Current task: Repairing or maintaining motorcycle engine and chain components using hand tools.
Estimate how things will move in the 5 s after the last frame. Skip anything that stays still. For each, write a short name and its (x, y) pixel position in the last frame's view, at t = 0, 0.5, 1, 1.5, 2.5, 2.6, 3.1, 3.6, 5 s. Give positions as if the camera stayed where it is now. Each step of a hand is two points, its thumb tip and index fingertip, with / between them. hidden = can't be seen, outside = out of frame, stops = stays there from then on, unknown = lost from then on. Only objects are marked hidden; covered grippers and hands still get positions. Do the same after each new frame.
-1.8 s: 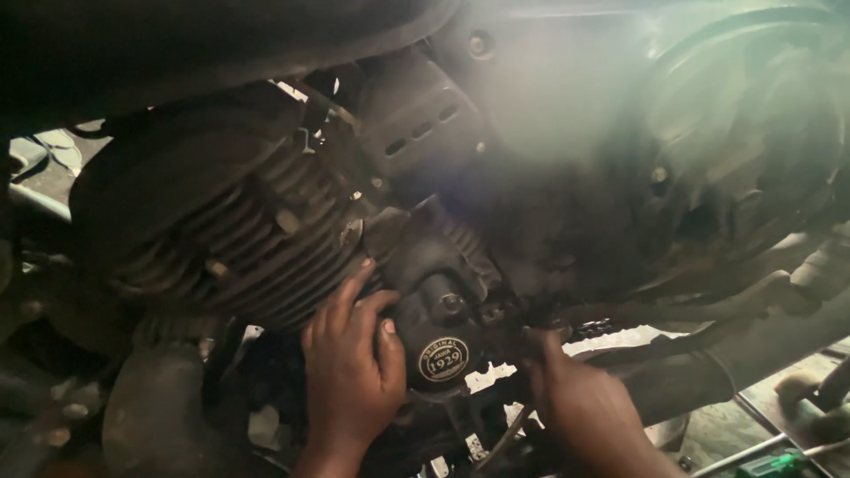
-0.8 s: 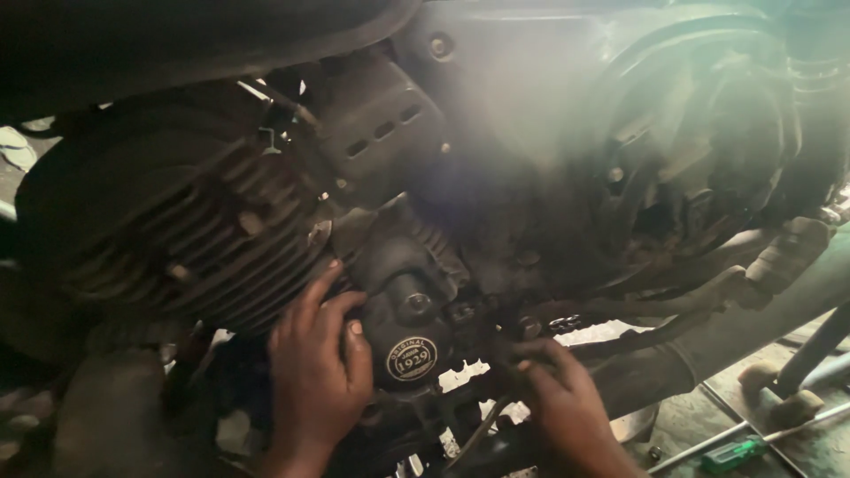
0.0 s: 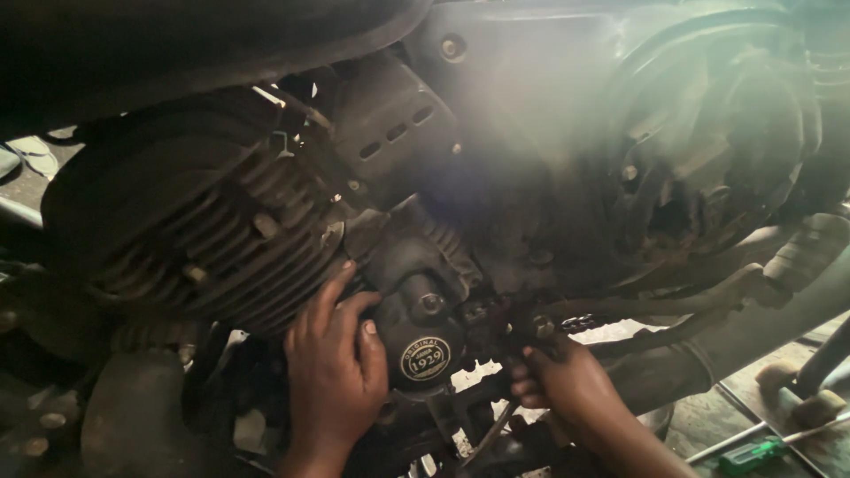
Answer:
left hand: (369, 330)/(369, 299) (370, 331)/(370, 299) (370, 332)/(368, 299) (368, 332)/(367, 299) (370, 333)/(369, 300) (369, 332)/(370, 300) (373, 333)/(373, 300) (443, 363)/(446, 309) (453, 368)/(460, 319)
right hand: (526, 348)/(525, 343) (525, 362)/(532, 384) (536, 347)/(533, 360) (532, 348)/(530, 363) (535, 351)/(535, 336) (529, 352)/(530, 365) (543, 346)/(538, 351) (530, 336)/(524, 350) (522, 349)/(520, 350)

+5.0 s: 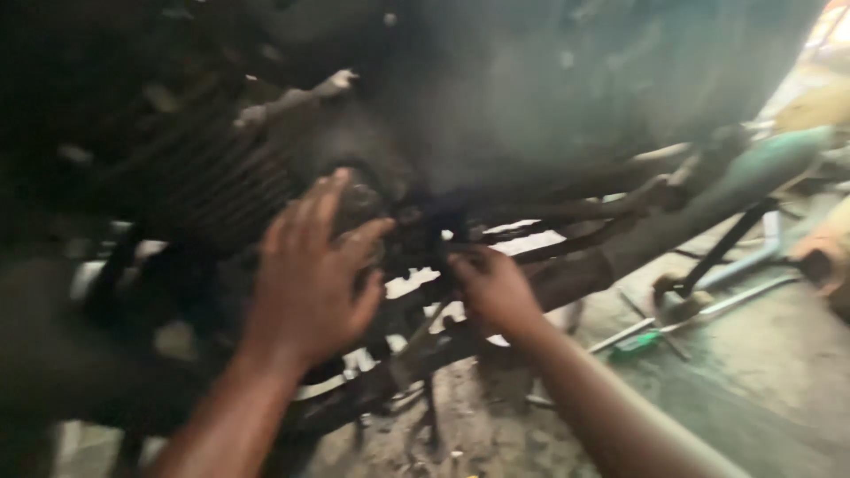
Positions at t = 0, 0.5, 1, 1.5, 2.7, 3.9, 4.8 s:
dark slim screwdriver: (454, 251) (468, 252) (459, 268) (430, 299) (416, 278) (402, 269) (418, 237)
left hand: (377, 269)/(385, 217) (373, 273)/(379, 219) (370, 276)/(339, 193) (368, 284)/(332, 199) (364, 291)/(342, 206) (365, 281)/(335, 196) (371, 268)/(344, 192)
right hand: (454, 257)/(452, 259) (464, 265)/(476, 254) (473, 270)/(468, 287) (441, 315)/(435, 276) (415, 293)/(415, 271) (404, 287)/(408, 261) (410, 245)/(413, 230)

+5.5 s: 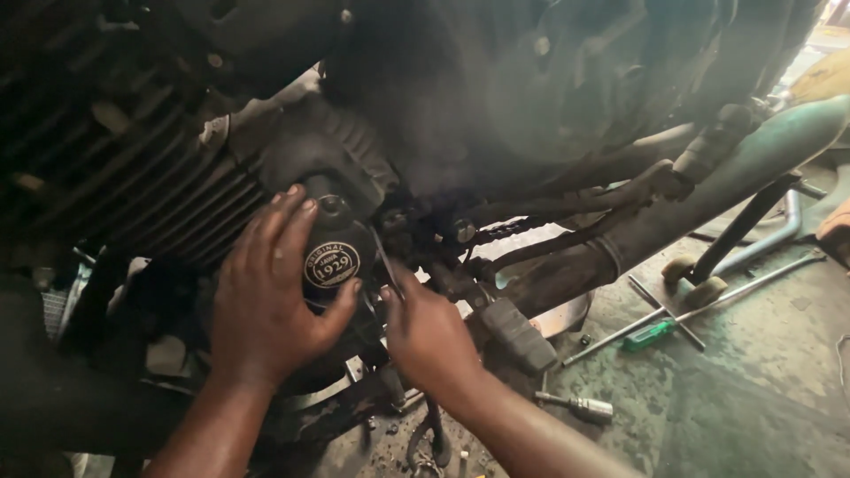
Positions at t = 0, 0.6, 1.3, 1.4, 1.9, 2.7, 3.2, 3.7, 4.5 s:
dark slim screwdriver: (390, 271) (393, 255) (401, 268) (400, 291) (406, 289) (390, 305) (392, 309) (392, 300) (392, 282)
left hand: (352, 280)/(308, 203) (352, 286)/(307, 203) (335, 303)/(290, 212) (330, 301)/(285, 215) (327, 303)/(289, 221) (325, 303)/(282, 223) (324, 301)/(284, 221) (332, 304)/(294, 221) (326, 307)/(286, 225)
right hand: (391, 291)/(393, 270) (403, 280)/(420, 271) (405, 297)/(407, 280) (423, 328)/(407, 294) (429, 328)/(413, 284) (410, 358)/(397, 307) (421, 343)/(413, 312) (407, 342)/(417, 334) (396, 317)/(393, 290)

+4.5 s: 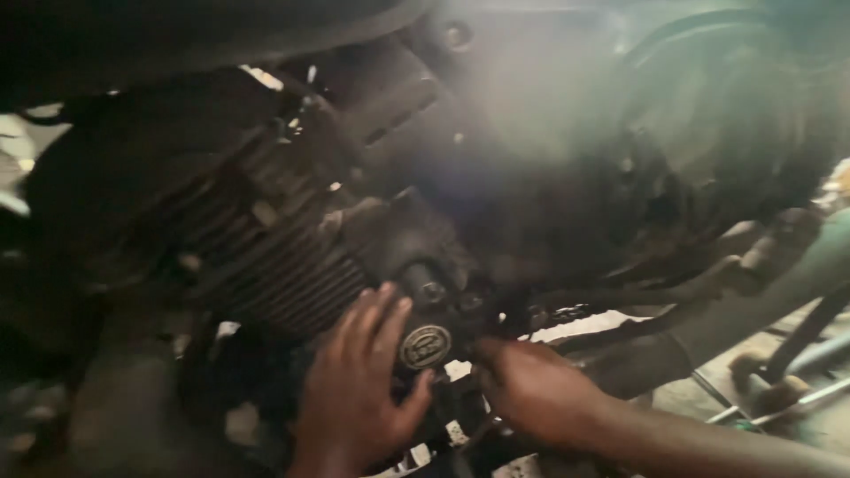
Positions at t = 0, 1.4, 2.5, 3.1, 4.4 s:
dark slim screwdriver: (471, 351) hidden (471, 350) (477, 341) (466, 423)
right hand: (477, 385)/(471, 358) (558, 347)/(544, 321) (504, 386)/(492, 362) (502, 378)/(489, 351) outside/(492, 469)

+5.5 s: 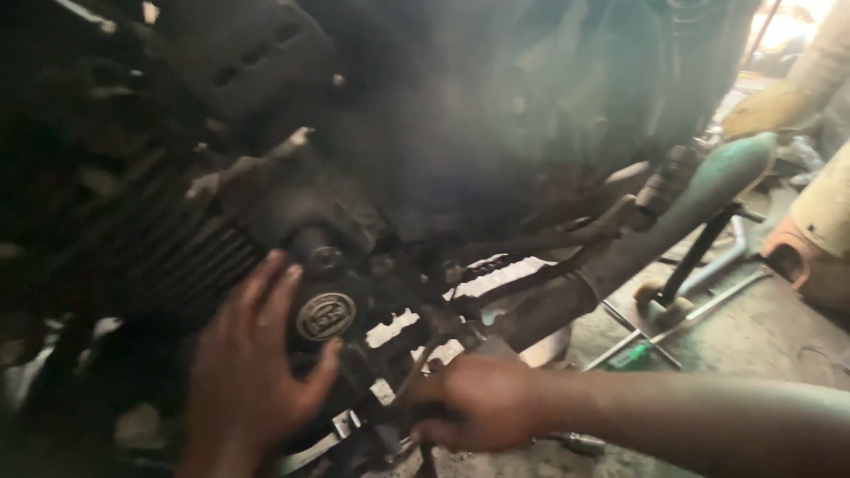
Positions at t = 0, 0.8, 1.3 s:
left hand: (333, 346)/(290, 269) (367, 323)/(338, 253) (365, 320)/(345, 253)
right hand: (425, 435)/(413, 413) outside outside

